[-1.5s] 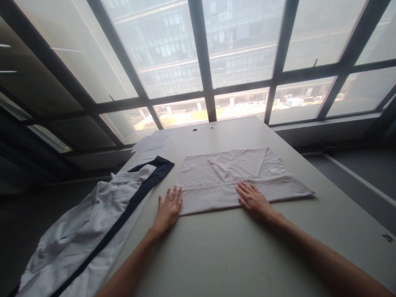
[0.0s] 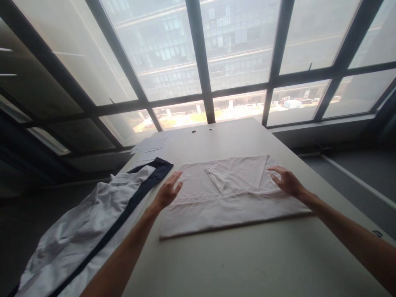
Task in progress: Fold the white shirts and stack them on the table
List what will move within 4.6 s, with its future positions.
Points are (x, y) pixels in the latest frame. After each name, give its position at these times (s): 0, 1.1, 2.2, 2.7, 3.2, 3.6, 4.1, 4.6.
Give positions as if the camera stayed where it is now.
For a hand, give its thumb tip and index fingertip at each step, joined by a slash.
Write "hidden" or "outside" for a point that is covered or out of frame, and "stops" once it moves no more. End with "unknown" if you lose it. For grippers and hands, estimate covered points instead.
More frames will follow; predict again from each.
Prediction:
white shirt: (230, 193) (226, 184) (231, 201) (231, 200) stops
left hand: (182, 183)/(183, 172) (182, 163)/(182, 164) (174, 199)/(176, 200) (213, 175)/(216, 172) (233, 182)/(231, 172) (232, 181)/(231, 173) unknown
right hand: (271, 174)/(266, 170) (259, 155)/(256, 155) (277, 175)/(272, 178) (246, 165)/(242, 161) (231, 175)/(231, 168) (235, 173)/(237, 166) (271, 166)/(277, 161) (243, 172)/(243, 164)

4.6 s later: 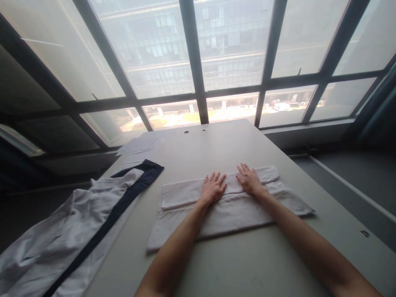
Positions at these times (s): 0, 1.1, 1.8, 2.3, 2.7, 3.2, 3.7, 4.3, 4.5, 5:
left hand: (226, 185)/(225, 175) (181, 190)/(182, 181) (222, 184)/(221, 176) (230, 190)/(228, 179) (229, 190)/(227, 180) (229, 190)/(227, 179) (233, 184)/(235, 175) (171, 186)/(172, 182) (159, 188)/(160, 185) (195, 178)/(197, 172)
right hand: (238, 174)/(238, 166) (237, 177)/(238, 170) (237, 177)/(238, 169) (236, 169)/(233, 166) (264, 166)/(253, 163) (264, 162)/(252, 158) (254, 169)/(243, 166) stops

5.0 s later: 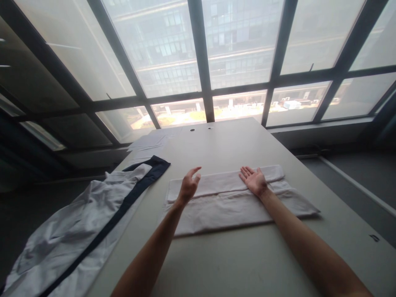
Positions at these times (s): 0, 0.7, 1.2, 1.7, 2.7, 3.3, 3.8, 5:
white shirt: (233, 200) (227, 202) (227, 202) (227, 202) (227, 202) (224, 202) (225, 203) (212, 202)
left hand: (199, 174)/(201, 168) (245, 193)/(248, 187) (245, 193)/(246, 187) (245, 193)/(246, 187) (245, 193)/(246, 187) (245, 192)/(247, 183) (245, 193)/(248, 187) (233, 175)/(229, 165)
right hand: (258, 168)/(248, 164) (257, 167)/(248, 163) (288, 165)/(278, 160) (276, 157)/(268, 153) (285, 163)/(276, 159) unknown

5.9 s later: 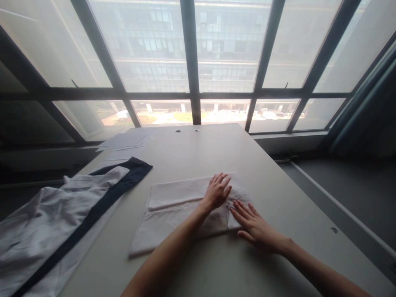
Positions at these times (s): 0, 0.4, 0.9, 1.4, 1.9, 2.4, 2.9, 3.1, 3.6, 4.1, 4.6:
left hand: (229, 187)/(229, 178) (234, 196)/(226, 179) (234, 196)/(225, 179) (229, 189)/(224, 177) (216, 182)/(220, 172) (225, 186)/(224, 177) (233, 195)/(231, 183) stops
right hand: (239, 230)/(230, 210) (233, 183)/(231, 174) (238, 182)/(238, 174) (237, 200)/(235, 186) (231, 210)/(229, 193) (235, 205)/(230, 193) (242, 196)/(239, 187) (247, 183)/(237, 182) (253, 165)/(246, 162) (249, 167)/(242, 162) (258, 194)/(248, 191)

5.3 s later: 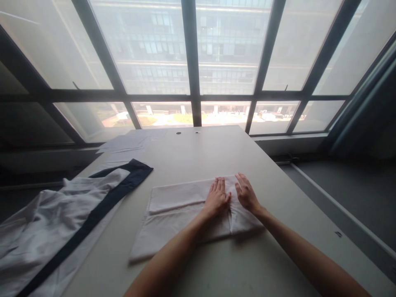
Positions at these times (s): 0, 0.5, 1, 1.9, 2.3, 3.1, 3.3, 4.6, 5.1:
right hand: (236, 184)/(234, 176) (229, 189)/(228, 181) (230, 189)/(229, 179) (229, 190)/(229, 182) (229, 190)/(228, 183) (229, 191)/(228, 183) (229, 191)/(228, 183) (234, 184)/(230, 184) (248, 176)/(238, 175)

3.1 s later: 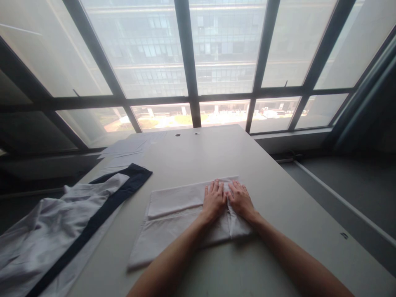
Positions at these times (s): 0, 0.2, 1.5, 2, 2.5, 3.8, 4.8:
right hand: (229, 193)/(228, 184) (229, 193)/(228, 184) (233, 185)/(229, 186) (247, 177)/(237, 176) (255, 176)/(244, 171) (233, 183)/(235, 173) (229, 193)/(226, 183)

